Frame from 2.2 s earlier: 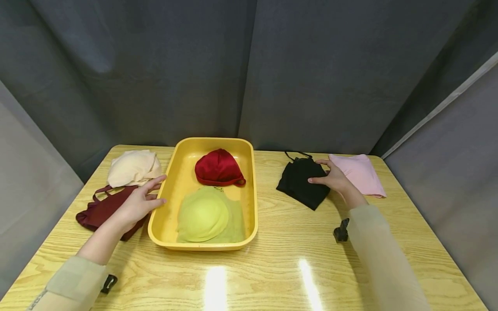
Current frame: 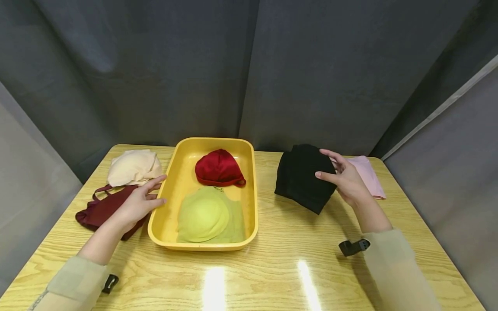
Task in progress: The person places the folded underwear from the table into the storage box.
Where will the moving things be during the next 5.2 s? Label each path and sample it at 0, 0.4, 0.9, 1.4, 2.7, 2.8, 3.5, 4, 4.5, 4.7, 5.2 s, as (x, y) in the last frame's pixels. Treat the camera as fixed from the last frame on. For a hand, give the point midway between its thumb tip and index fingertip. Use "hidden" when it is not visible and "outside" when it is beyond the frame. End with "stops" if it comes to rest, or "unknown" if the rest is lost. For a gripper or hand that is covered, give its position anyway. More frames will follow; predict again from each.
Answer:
folded black bra: (305, 177) (301, 176) (293, 174) (275, 175) (223, 192) (221, 194) (210, 210) (208, 214) stops
right hand: (323, 161) (320, 161) (314, 158) (297, 159) (242, 174) (238, 176) (223, 192) (219, 198) (218, 203) stops

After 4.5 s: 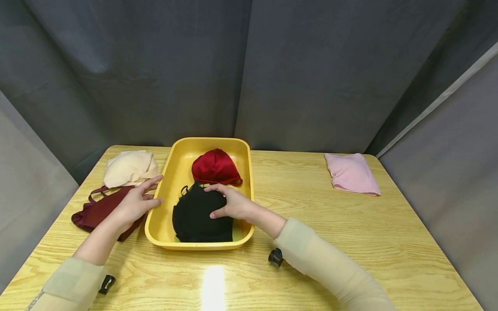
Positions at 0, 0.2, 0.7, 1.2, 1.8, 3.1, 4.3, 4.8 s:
right hand: (215, 202) (215, 203) (216, 204) (217, 196) (229, 177) (302, 141) (352, 144) (359, 148)

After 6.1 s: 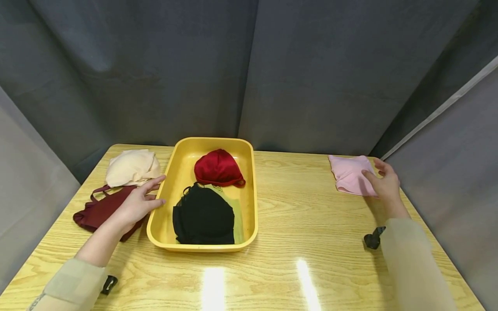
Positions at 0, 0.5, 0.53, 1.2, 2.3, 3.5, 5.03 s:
right hand: (373, 164) (375, 168) (374, 168) (371, 169) (368, 172) (363, 169) (366, 159)

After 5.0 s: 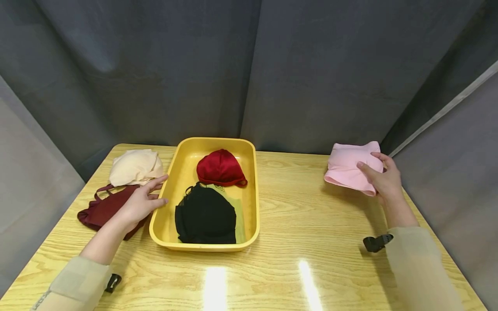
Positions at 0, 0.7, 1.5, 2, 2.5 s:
folded pink bra top: (354, 168) (347, 156) (333, 143) (318, 137) (301, 134)
right hand: (368, 159) (363, 148) (348, 136) (335, 130) (320, 129)

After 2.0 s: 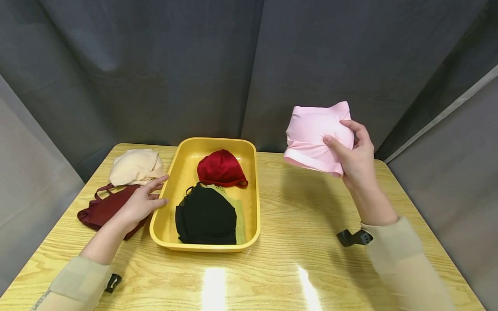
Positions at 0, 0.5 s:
folded pink bra top: (319, 138) (302, 135)
right hand: (336, 132) (322, 130)

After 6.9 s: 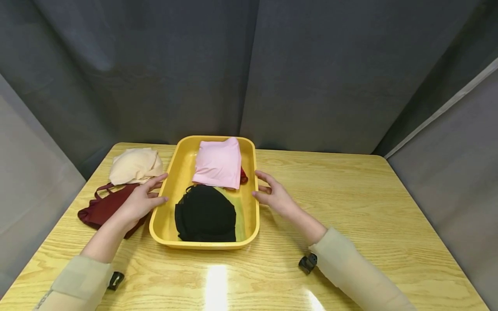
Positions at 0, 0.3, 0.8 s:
left hand: (178, 185) (178, 185) (170, 174)

